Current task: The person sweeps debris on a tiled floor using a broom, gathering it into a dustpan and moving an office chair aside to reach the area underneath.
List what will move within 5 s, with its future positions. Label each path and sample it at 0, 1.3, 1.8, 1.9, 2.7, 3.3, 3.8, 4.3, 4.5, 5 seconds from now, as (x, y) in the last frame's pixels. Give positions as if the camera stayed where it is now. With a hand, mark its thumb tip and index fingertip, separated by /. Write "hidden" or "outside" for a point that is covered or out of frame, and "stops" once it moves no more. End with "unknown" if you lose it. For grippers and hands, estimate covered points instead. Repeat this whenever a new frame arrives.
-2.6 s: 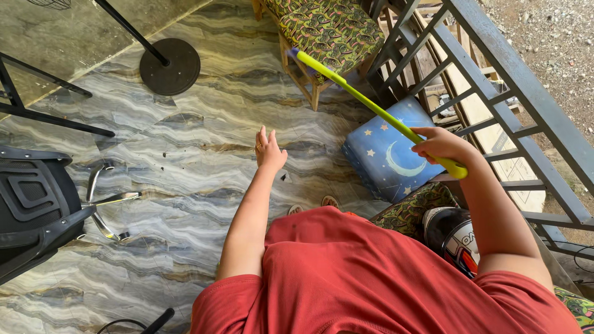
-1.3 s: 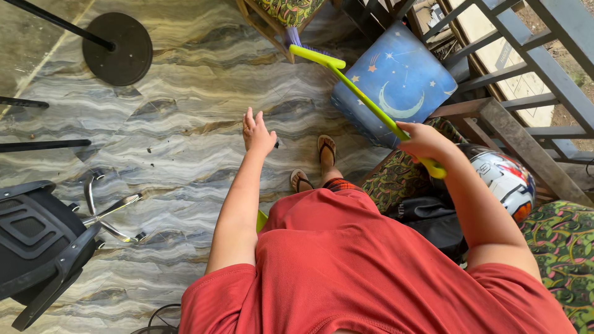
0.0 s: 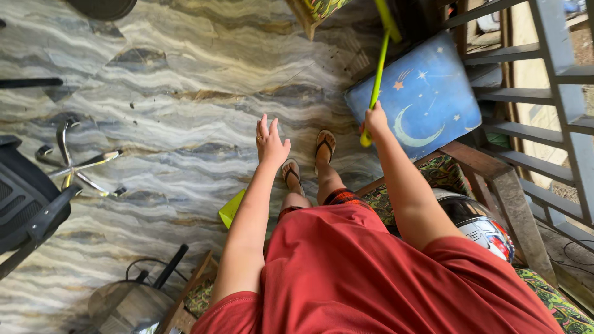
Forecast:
lime green broom with blue bristles: (381, 67) (346, 120) (333, 137) (326, 141) (309, 129) (319, 129) (284, 125) (311, 80) (285, 120) (295, 74)
left hand: (287, 140)/(275, 119) (275, 167)/(264, 146) (274, 171)/(261, 151) (274, 172)/(261, 153) (273, 175)/(254, 162) (274, 175)/(254, 163) (261, 182)/(242, 173) (261, 184)/(240, 177) (262, 184)/(241, 177) (264, 172)/(242, 166)
right hand: (368, 109)/(368, 103) (359, 167)/(363, 152) (331, 177)/(330, 167) (335, 180)/(336, 167) (332, 170)/(331, 158) (320, 168)/(320, 168) (318, 150)/(320, 154) (319, 118)/(320, 119) (306, 157)/(308, 160) (330, 98)/(331, 99)

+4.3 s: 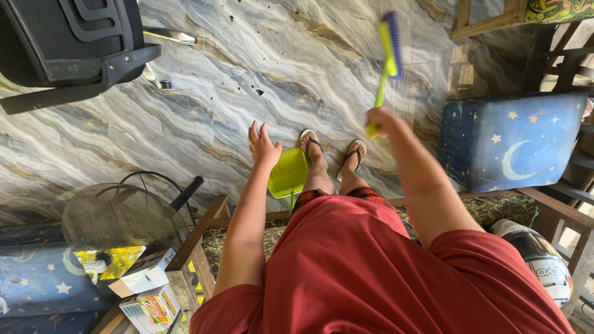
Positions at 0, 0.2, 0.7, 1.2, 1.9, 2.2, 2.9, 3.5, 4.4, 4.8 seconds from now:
lime green broom with blue bristles: (383, 82) (337, 99) (382, 67) (390, 65) outside (373, 8) (386, 15) outside outside outside
left hand: (279, 142)/(264, 123) (279, 143)/(263, 124) (290, 134)/(274, 114) (294, 126)/(275, 108) (292, 101)/(270, 82) (287, 100)/(265, 80) (307, 64)/(293, 33) (378, 9)/outside (374, 8)/outside (374, 21)/outside
right hand: (365, 118)/(366, 120) (331, 145)/(332, 148) (395, 109)/(394, 111) (372, 110)/(374, 112) (397, 45)/(399, 50) (363, 62)/(364, 63) (390, 87)/(393, 84) (492, 25)/(491, 17) (478, 12)/outside (472, 65)/(483, 28)

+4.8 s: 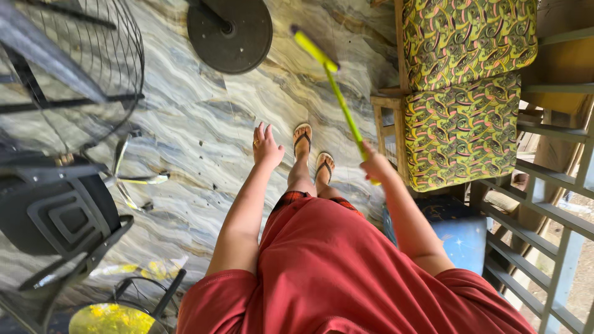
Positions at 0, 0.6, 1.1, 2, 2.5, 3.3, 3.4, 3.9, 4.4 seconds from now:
lime green broom with blue bristles: (341, 100) (336, 115) (303, 117) (220, 164) (208, 200) (191, 198) (181, 202) (196, 193) (198, 205)
black mesh office chair: (60, 215) (60, 215) (60, 215) (60, 215) (60, 215) (60, 215) (60, 215) (60, 215) (23, 305)
left hand: (281, 146)/(268, 125) (283, 197)/(264, 183) (267, 233)/(244, 227) (221, 261)/(199, 261) (211, 261)/(191, 263) (186, 276)/(161, 288) (170, 284)/(142, 305) (91, 281)/(46, 308) (97, 257)/(84, 257)
right hand: (363, 168)/(364, 140) (351, 168)/(350, 142) (337, 161)/(329, 137) (252, 190)/(248, 176) (244, 213)/(239, 203) (223, 210)/(217, 193) (214, 212)/(205, 201) (217, 215)/(215, 200) (225, 225)/(224, 216)

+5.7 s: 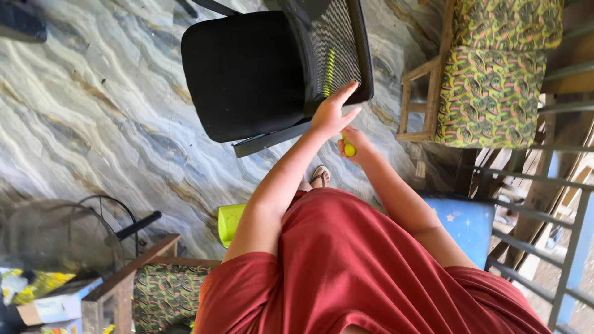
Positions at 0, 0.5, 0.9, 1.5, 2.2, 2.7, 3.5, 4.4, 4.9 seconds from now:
lime green broom with blue bristles: (329, 82) (374, 98) (375, 89) (378, 112) (364, 117) (355, 100) (384, 81) (373, 52) (367, 30)
black mesh office chair: (269, 74) (292, 55) (295, 47) (299, 53) (310, 58) (303, 48) outside outside outside
left hand: (358, 109)/(356, 82) (304, 135)/(302, 111) (337, 112)/(336, 86) (369, 105)/(369, 82) (228, 41)/(201, 25) (214, 26)/(191, 11) outside outside outside
right hand: (338, 125)/(336, 128) (356, 123)/(361, 117) (355, 118)/(359, 112) (370, 126)/(372, 118) (369, 109)/(368, 106) (373, 95)/(360, 95) (393, 75)/(393, 73) (379, 44)/(382, 41) (374, 20)/(375, 16)

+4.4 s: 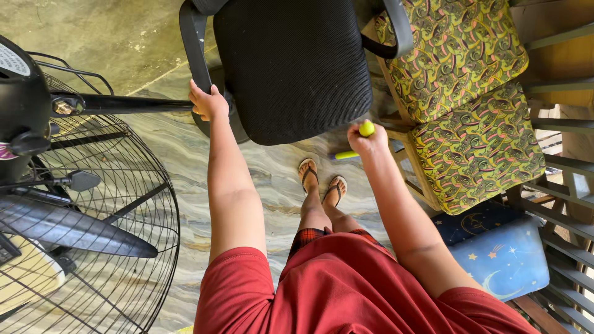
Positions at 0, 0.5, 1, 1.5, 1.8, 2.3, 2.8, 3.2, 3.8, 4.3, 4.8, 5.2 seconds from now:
lime green broom with blue bristles: (366, 131) (351, 123) (350, 141) (365, 172) (378, 198) (321, 217) (277, 295) (270, 274) (251, 295) (246, 296) (222, 311) (248, 295)
black mesh office chair: (292, 63) (289, 55) (288, 48) stops
left hand: (213, 88)/(190, 81) (237, 103)/(207, 96) (275, 147)/(248, 143) (294, 197)/(265, 194) (311, 243)/(283, 241) (299, 311)/(275, 317) outside outside outside outside outside outside
right hand: (367, 120)/(368, 119) (351, 111)/(351, 110) (346, 128)/(347, 131) (356, 163)/(355, 166) (368, 189)/(364, 191) (339, 237)/(344, 239) (299, 303)/(300, 303) (296, 283)/(299, 284) (269, 297)/(271, 298) (256, 309)/(258, 310) (243, 313)/(244, 313) (258, 307)/(258, 308)

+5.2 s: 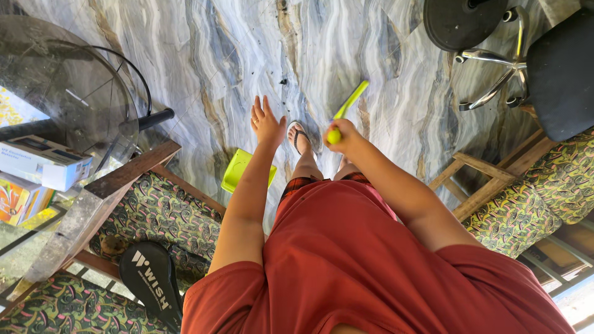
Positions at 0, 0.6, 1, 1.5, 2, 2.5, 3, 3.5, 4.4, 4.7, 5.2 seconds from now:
lime green broom with blue bristles: (344, 109) (297, 55) (342, 55) (287, 38) (395, 40) (400, 29) (396, 37) (403, 46) outside outside outside
left hand: (285, 119)/(263, 97) (268, 111)/(244, 91) (268, 104)/(243, 84) (268, 87)/(242, 66) (290, 74)/(269, 49) (295, 68)/(278, 37) (313, 63)/(299, 29) (338, 63)/(333, 28) (412, 33)/outside (403, 37)/outside (387, 37)/outside
right hand: (329, 124)/(333, 127) (307, 95)/(310, 97) (320, 81)/(322, 83) (291, 72)/(296, 75) (384, 90)/(389, 80) (371, 62)/(376, 59) (382, 90)/(391, 75) (395, 105)/(398, 93) (513, 45)/(528, 37) (503, 14)/(509, 4) (495, 29)/(505, 11)

